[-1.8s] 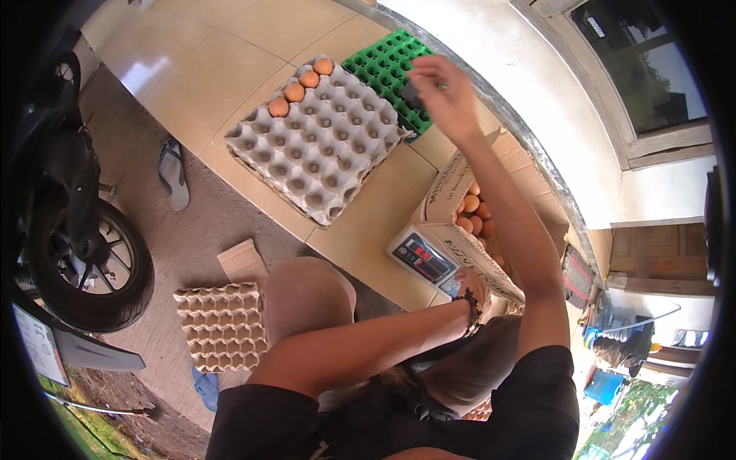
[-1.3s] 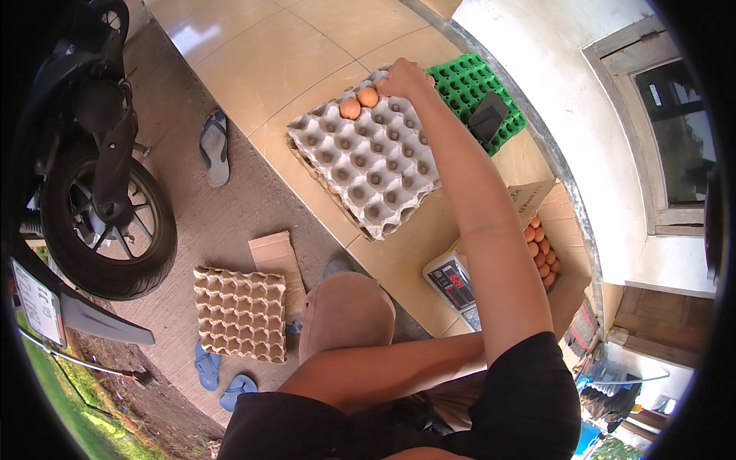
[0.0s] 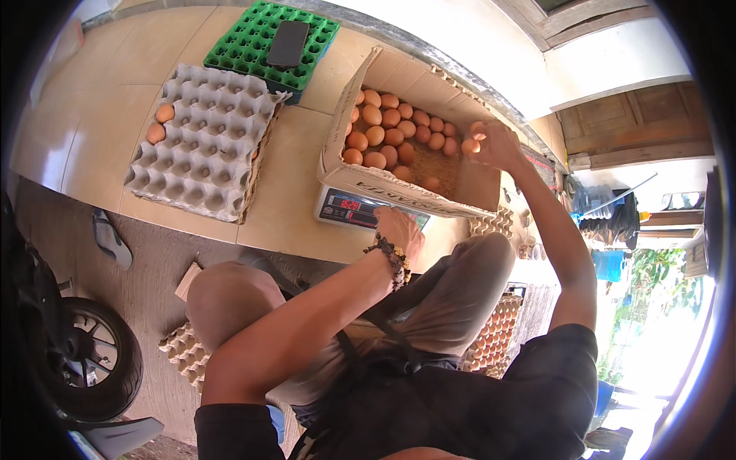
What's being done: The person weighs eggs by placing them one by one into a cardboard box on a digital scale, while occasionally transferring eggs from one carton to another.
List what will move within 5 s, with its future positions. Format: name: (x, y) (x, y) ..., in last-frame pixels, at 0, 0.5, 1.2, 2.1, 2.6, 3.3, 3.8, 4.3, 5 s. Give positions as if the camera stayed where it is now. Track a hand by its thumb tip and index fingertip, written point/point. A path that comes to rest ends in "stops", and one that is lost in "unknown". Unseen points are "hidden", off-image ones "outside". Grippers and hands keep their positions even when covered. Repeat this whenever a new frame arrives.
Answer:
grey paper egg tray: (201, 143) (201, 143) (201, 143) (201, 143) (201, 143) (201, 143) (195, 139) (145, 275) (242, 378)
pair of brown eggs: (160, 123) (160, 123) (166, 124) (175, 94) (444, 128) (448, 161) (456, 173) stops
left hand: (402, 248)/(400, 238) (395, 250)/(394, 238) (422, 245)/(418, 237) (423, 248)/(419, 243) (407, 236)/(405, 219) (207, 205)/(191, 180) (235, 191)/(198, 169) (212, 328)/(176, 327) (195, 214)/(187, 203)
right hand: (473, 154)/(478, 139) (469, 148)/(469, 145) (163, 134)/(167, 121) (167, 108)/(184, 101) (433, 116)/(439, 128) (438, 168)/(443, 158) (505, 146)/(501, 140) (540, 188)/(541, 182) (366, 212)/(354, 207)

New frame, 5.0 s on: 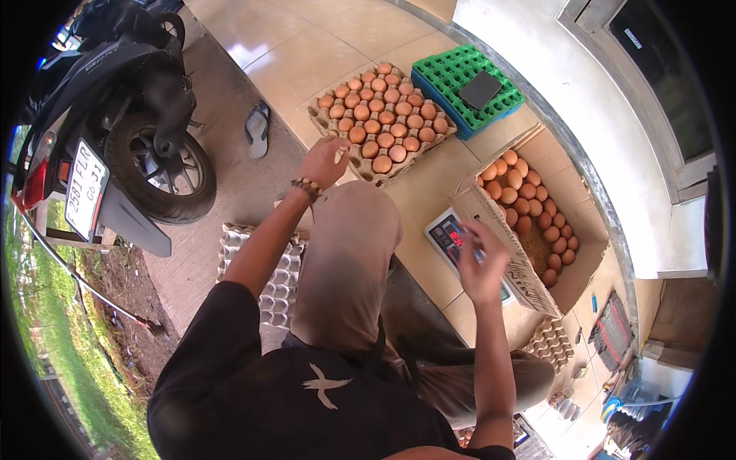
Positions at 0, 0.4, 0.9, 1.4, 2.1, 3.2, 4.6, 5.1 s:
pair of brown eggs: (390, 159) (392, 162) (407, 151) (405, 150) (478, 281) hidden hidden hidden
pair of brown eggs: (363, 143) (367, 143) (360, 119) (351, 130) (350, 130) (536, 209) (540, 208) (553, 245)
brown egg: hidden hidden hidden hidden hidden hidden (547, 215) (553, 245)
left hand: (347, 154)/(347, 143) (378, 155)/(375, 144) (364, 118)/(359, 118) (333, 108)/(357, 117) (361, 141)/(349, 131) (551, 196)/(544, 213) (534, 162)/(540, 199) (521, 141)/(528, 165)
right hand: (470, 235)/(465, 224) (383, 171)/(393, 162) (394, 162)/(410, 151) (394, 156)/(410, 148) (476, 277)/(460, 257) (567, 213)/(564, 205) (550, 217)/(543, 199) (547, 243)/(554, 237)

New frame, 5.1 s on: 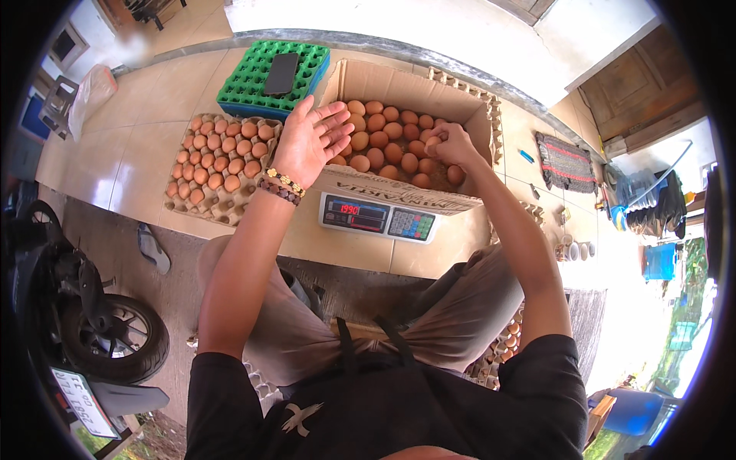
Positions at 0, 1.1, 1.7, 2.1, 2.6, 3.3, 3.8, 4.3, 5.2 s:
brown egg: (434, 146) (493, 160) (489, 143) (480, 139) hidden hidden hidden hidden hidden
pair of brown eggs: hidden hidden hidden hidden (241, 180) (232, 172) (225, 176) (263, 199) (427, 166)
pair of brown eggs: hidden hidden hidden hidden (190, 201) (182, 193) (183, 194) (178, 188) (278, 123)
left hand: (313, 97)/(340, 108) (218, 113)/(237, 112) (215, 117)/(230, 119) (148, 146)/(165, 134) (203, 213)/(192, 205) (181, 202)/(185, 193) (186, 196)/(185, 196) (185, 187)/(179, 192) (257, 106)/(279, 116)
right hand: (426, 148)/(430, 138) (488, 158)/(491, 159) (482, 139)/(484, 138) (531, 125)/(525, 127) (327, 179)/(305, 160) (228, 167)/(231, 159) (223, 192)/(228, 175) (259, 185)/(256, 200) (424, 163)/(429, 164)

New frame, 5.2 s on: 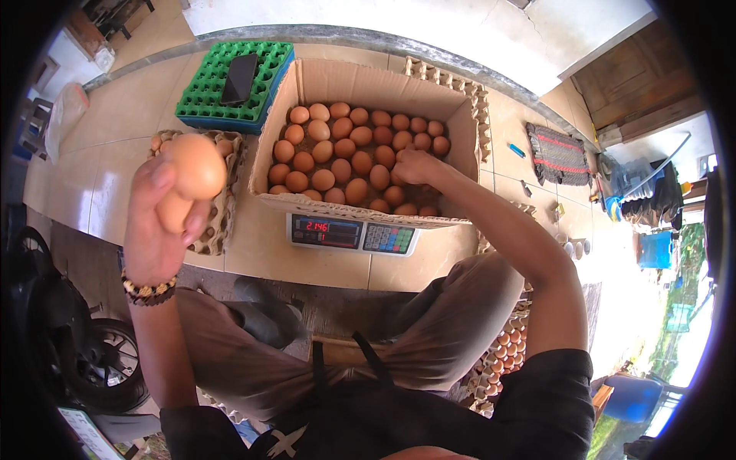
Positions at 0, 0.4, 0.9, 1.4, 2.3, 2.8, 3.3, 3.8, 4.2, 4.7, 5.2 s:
pair of brown eggs: (187, 178) (289, 168) (308, 177) (333, 171) (445, 185) hidden hidden hidden hidden hidden hidden
pair of brown eggs: hidden (139, 210) (139, 210) (139, 210) (139, 210) (143, 213) (133, 220) (148, 197) (123, 237) (119, 229) (284, 136)
pair of brown eggs: hidden hidden hidden hidden (173, 195) (173, 195) (173, 195) (161, 197) (159, 197) (235, 190) (419, 189)
left hand: (161, 162)/(197, 160) (300, 153)/(300, 170) (319, 139)/(331, 151) (325, 123)/(359, 145) (122, 217)/(126, 212) (147, 213)/(137, 207) (129, 206)/(130, 204) (152, 199)/(147, 199) (113, 229)/(124, 230) (96, 223)/(125, 211) (295, 131)/(285, 148)
right hand: (398, 167)/(405, 167) (365, 141)/(357, 123) (412, 193)/(406, 177) (399, 159)/(389, 145) (436, 192)/(440, 180) (465, 187)/(469, 188) (165, 212)/(167, 202) (155, 202)/(163, 198) (158, 205)/(163, 195) (228, 182)/(227, 193) (421, 199)/(426, 189)

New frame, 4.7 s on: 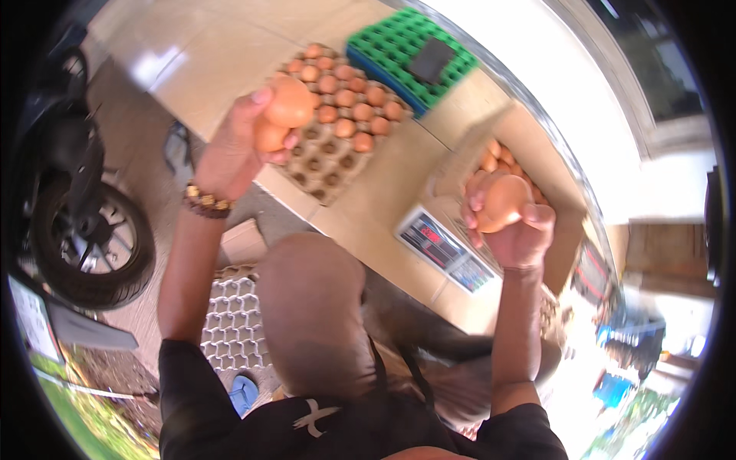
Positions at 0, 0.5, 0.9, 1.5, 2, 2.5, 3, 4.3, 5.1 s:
pair of brown eggs: (283, 113) (533, 180) (513, 233) (510, 258) (512, 254) (530, 256) hidden hidden hidden
pair of brown eggs: (500, 200) (528, 257) (516, 271) (518, 275) (520, 261) hidden hidden hidden hidden
pair of brown eggs: hidden hidden hidden hidden hidden (352, 135) (352, 135) (424, 252) (531, 231)
pair of brown eggs: hidden hidden hidden hidden hidden (317, 108) (317, 108) (315, 107) (349, 69)
left hand: (263, 80)/(299, 97) (554, 191)/(520, 185) (509, 243)/(502, 222) (511, 259)/(506, 252) (509, 259)/(500, 247) (533, 262)/(524, 248) (306, 163)/(301, 154) (325, 121)/(312, 105) (344, 51)/(339, 62)
right hand: (531, 203)/(482, 192) (530, 266)/(531, 258) (519, 279)/(518, 269) (521, 279)/(519, 274) (522, 267)/(521, 256) (563, 308)/(566, 300) (404, 239)/(407, 218) (431, 242)/(409, 252) (530, 225)/(528, 237)

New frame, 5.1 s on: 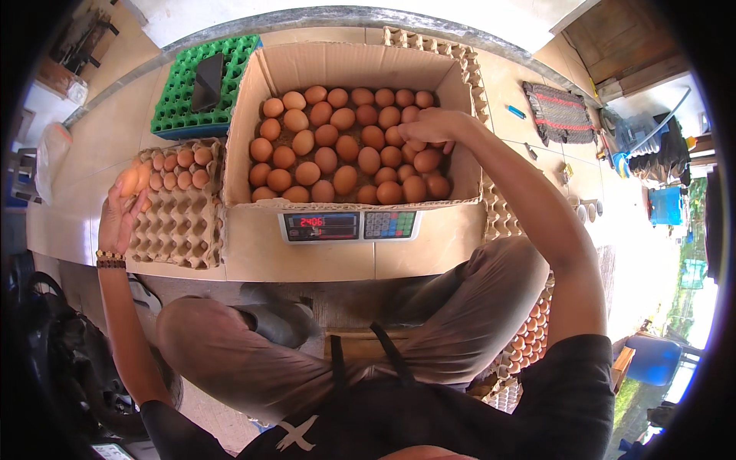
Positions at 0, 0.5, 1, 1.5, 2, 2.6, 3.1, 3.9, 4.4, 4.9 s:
pair of brown eggs: (414, 135) (419, 119) (411, 123) (411, 123) (411, 123) hidden hidden hidden hidden hidden
pair of brown eggs: (133, 181) (387, 150) (420, 162) (403, 162) hidden hidden hidden hidden hidden hidden
pair of brown eggs: hidden hidden hidden hidden (120, 224) (142, 207) (138, 202) (117, 189) (327, 177) (353, 186)
pair of brown eggs: hidden hidden hidden hidden (174, 195) (194, 181) (185, 177) (199, 317) (364, 146) (368, 159)
left hand: (118, 178)/(135, 174) (402, 162)/(377, 147) (420, 180)/(404, 158) (398, 181)/(410, 145) (171, 226)/(172, 214) (157, 204)/(147, 204) (158, 197)/(148, 201) (94, 206)/(130, 175) (345, 184)/(320, 171) (360, 199)/(350, 186)
right hand: (400, 132)/(418, 142) (410, 121)/(416, 123) (490, 109)/(493, 110) (488, 102)/(486, 98) (296, 245)/(279, 247) (212, 184)/(208, 163) (192, 182)/(201, 164) (233, 320)/(246, 308) (356, 145)/(387, 151) (343, 159)/(347, 170)

